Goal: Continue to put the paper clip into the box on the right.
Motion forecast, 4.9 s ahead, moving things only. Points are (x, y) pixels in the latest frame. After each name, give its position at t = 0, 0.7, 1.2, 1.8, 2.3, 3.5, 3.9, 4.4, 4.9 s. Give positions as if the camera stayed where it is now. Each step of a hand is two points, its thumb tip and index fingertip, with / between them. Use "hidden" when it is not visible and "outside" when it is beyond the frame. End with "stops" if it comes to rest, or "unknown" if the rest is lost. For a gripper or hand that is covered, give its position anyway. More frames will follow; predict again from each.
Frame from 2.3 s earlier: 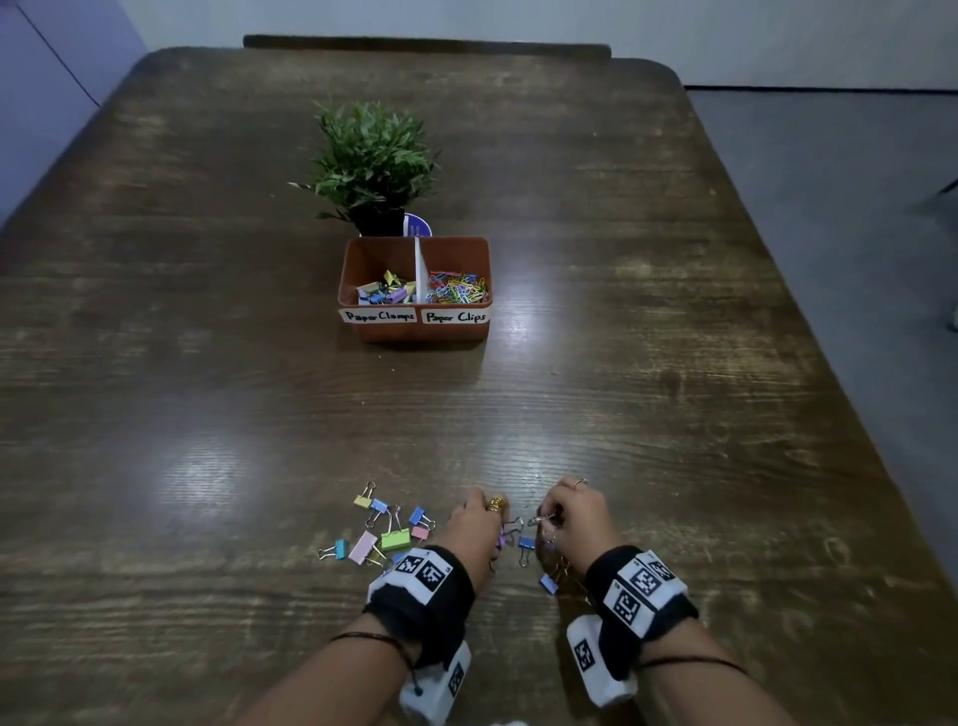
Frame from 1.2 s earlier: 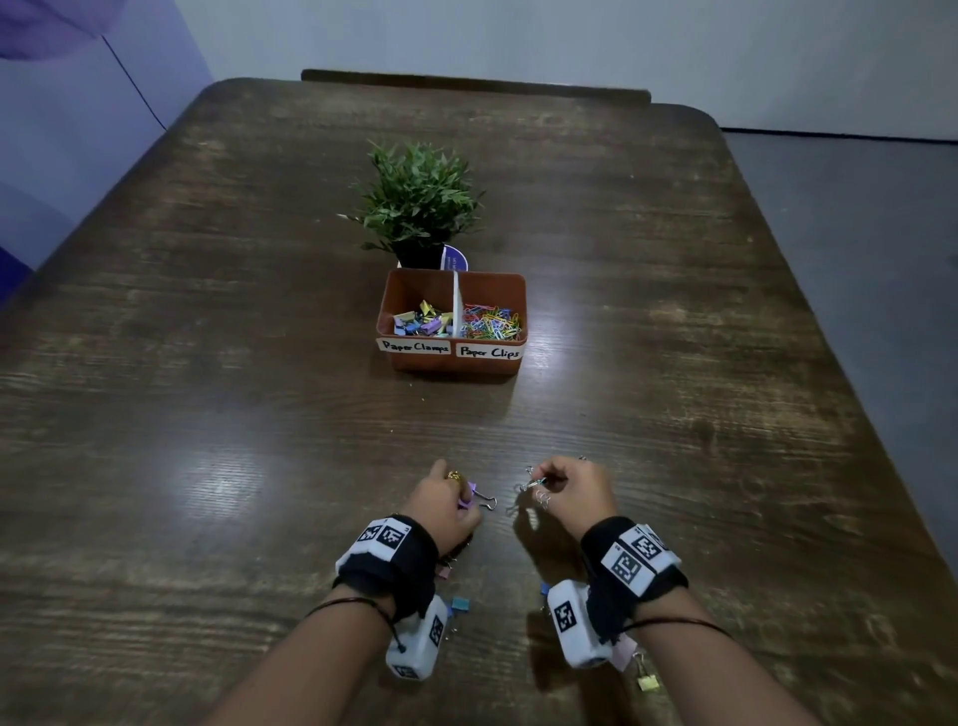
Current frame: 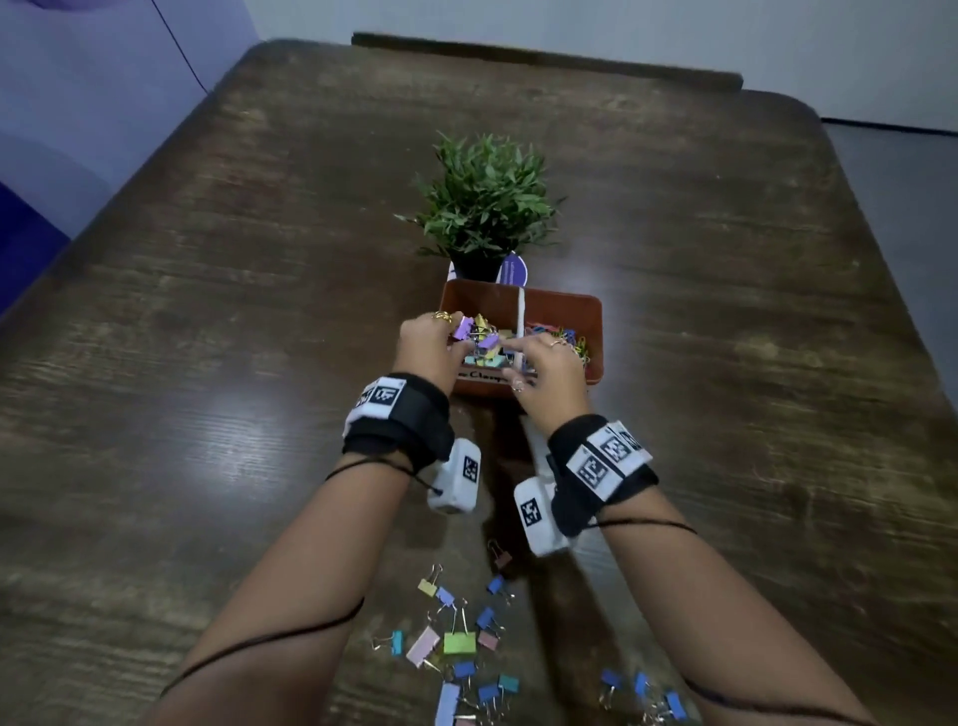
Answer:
small light blue binder clip: (445, 596) (445, 596) (449, 594) (443, 535) hidden hidden hidden hidden hidden
large lime green binder clip: (460, 642) (460, 642) (460, 642) (460, 642) (460, 642) (502, 595) (505, 598) (509, 593) (491, 581)
small blue binder clip: (485, 617) (485, 617) (485, 617) (485, 617) (485, 617) (525, 583) hidden hidden hidden
small pink binder clip: (486, 639) (486, 639) (486, 639) (486, 639) (486, 639) (486, 639) (486, 639) (486, 639) (519, 599)
left hand: (471, 340)/(453, 311) (457, 608)/(452, 583) (442, 584)/(434, 569) (445, 529)/(439, 519) (469, 335)/(473, 321) (454, 641)/(443, 623) (516, 563)/(503, 520) (521, 622)/(514, 563) (496, 589)/(499, 538)
right hand: (506, 373)/(501, 345) (506, 578)/(487, 561) (510, 579)/(501, 558) (519, 579)/(496, 551) (514, 379)/(503, 368) (510, 601)/(498, 579) (528, 529)/(519, 528) (568, 378)/(565, 350) (515, 600)/(512, 549)

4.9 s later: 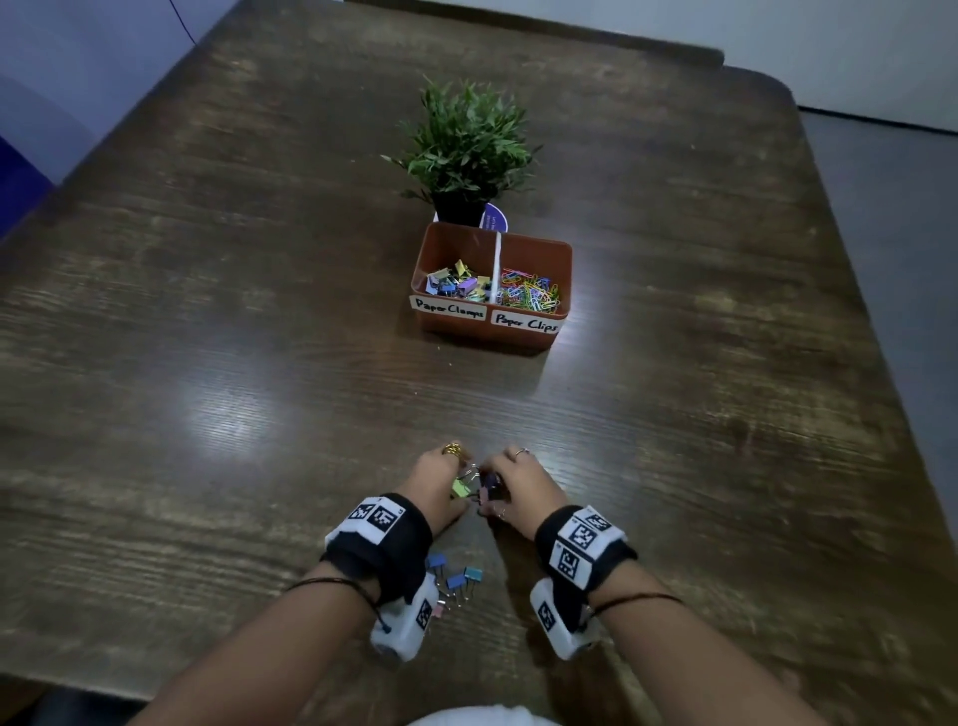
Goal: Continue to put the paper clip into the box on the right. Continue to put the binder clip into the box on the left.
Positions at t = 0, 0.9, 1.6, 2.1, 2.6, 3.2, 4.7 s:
small pink binder clip: (484, 495) (458, 478) hidden hidden hidden hidden hidden
large pink binder clip: (397, 536) (397, 536) (397, 536) (395, 492) (412, 300) (463, 291) hidden
small teal binder clip: (374, 536) (374, 536) hidden hidden (391, 309) hidden hidden
left hand: (466, 497)/(470, 456) (466, 288)/(450, 279) (393, 572)/(400, 503) (392, 466)/(391, 492) (417, 306)/(411, 291) (376, 337)/(382, 321) (469, 531)/(471, 482)
right hand: (482, 506)/(481, 466) (469, 485)/(462, 475) (463, 489)/(455, 475) (457, 371)/(459, 364) (463, 289)/(460, 259) (459, 420)/(459, 379) (606, 546)/(592, 526)

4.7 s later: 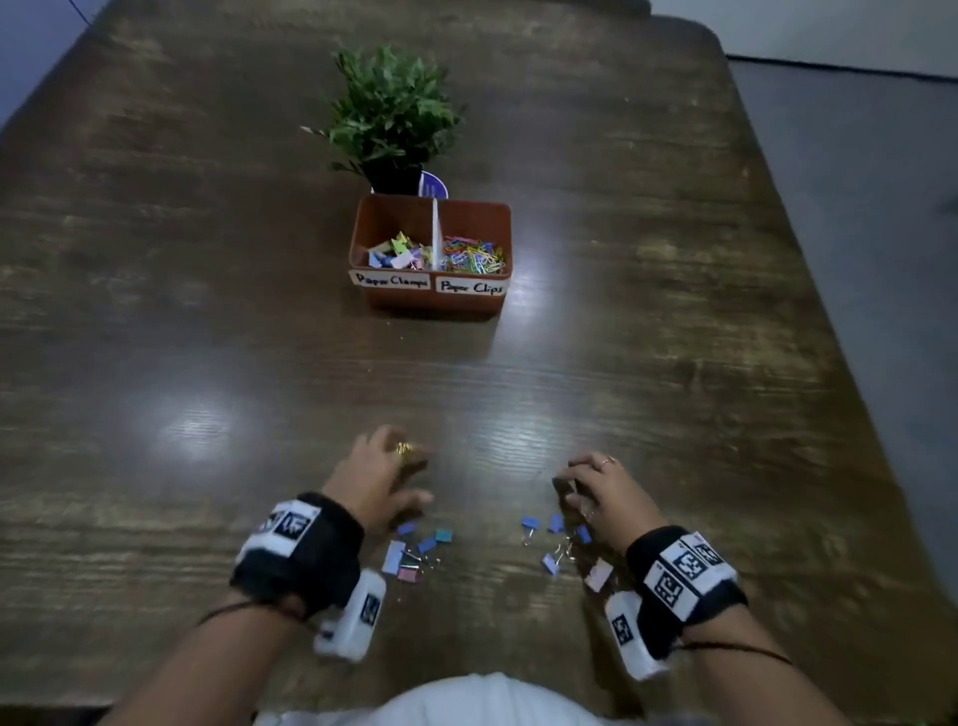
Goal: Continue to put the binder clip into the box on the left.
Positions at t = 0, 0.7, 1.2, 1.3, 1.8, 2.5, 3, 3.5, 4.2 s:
large light blue binder clip: (394, 557) (394, 557) (394, 557) (394, 557) (394, 557) (394, 557) (394, 557) (396, 502) (400, 427)
small blue binder clip: (406, 527) (414, 526) (415, 499) (411, 486) hidden hidden hidden hidden hidden
large pink binder clip: (599, 575) (599, 575) (578, 559) (575, 548) (511, 371) hidden hidden hidden hidden
small blue binder clip: (584, 534) (584, 534) (584, 534) (584, 534) (584, 534) (584, 534) (584, 534) (540, 501) (499, 401)
left hand: (433, 496)/(431, 449) (418, 535)/(415, 510) (423, 495)/(418, 490) (419, 482)/(415, 475) (382, 304)/(378, 295) (364, 289)/(387, 264) (464, 578)/(481, 506) (466, 522)/(464, 489) (401, 436)/(404, 440)
right hand: (568, 493)/(554, 476) (579, 539)/(572, 538) (564, 544)/(541, 515) (561, 536)/(542, 510) (499, 379)/(496, 352) (433, 301)/(431, 268) (525, 538)/(506, 482) (537, 501)/(527, 489) (506, 404)/(482, 387)

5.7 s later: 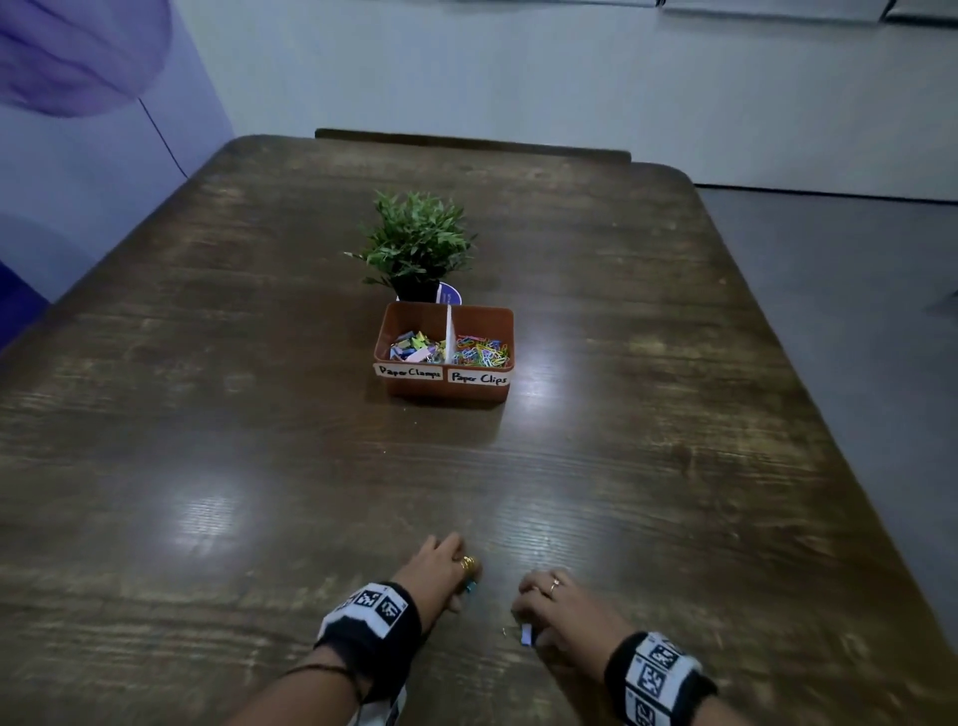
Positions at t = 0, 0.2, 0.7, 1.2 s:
small teal binder clip: (470, 585) (462, 578) (445, 576) (447, 567)
left hand: (451, 597)/(470, 565) (453, 595)/(459, 550) (451, 580)/(445, 564) (453, 574)/(437, 554)
right hand: (538, 636)/(514, 607) (535, 607)/(515, 596) (551, 602)/(534, 598) (521, 627)/(501, 607)

